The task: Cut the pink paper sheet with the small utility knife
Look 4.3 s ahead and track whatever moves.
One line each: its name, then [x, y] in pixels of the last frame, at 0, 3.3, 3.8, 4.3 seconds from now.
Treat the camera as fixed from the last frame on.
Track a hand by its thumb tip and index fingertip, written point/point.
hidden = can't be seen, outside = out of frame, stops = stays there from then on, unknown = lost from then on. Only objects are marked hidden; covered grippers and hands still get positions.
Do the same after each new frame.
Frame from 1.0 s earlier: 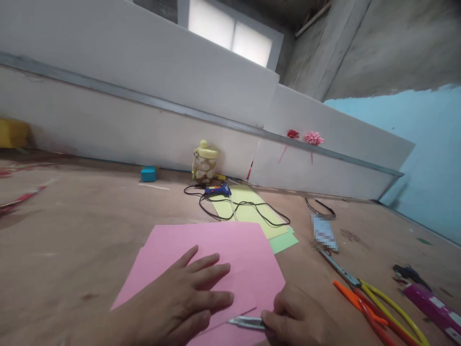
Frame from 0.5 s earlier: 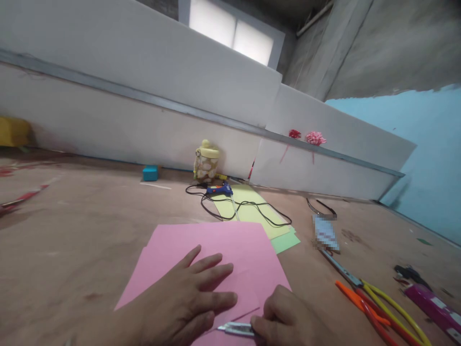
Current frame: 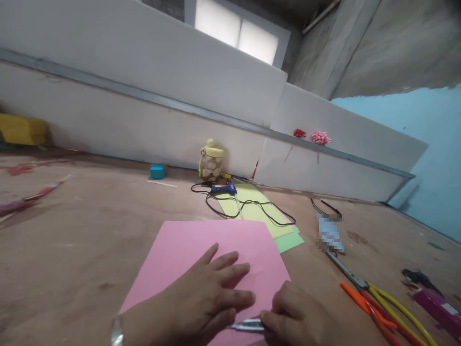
small silver utility knife: [251, 326] hidden hidden outside
creased pink paper sheet: [209, 298] [215, 314] [209, 319] [207, 323]
left hand: [241, 318]/[255, 316] outside/[209, 309] outside/[210, 300] outside/[208, 308]

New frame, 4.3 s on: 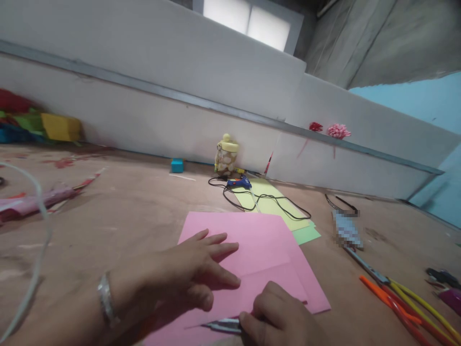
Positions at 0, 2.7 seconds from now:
creased pink paper sheet: [236, 300] [254, 261]
right hand: [251, 319]/[245, 321] [302, 252]/[301, 259]

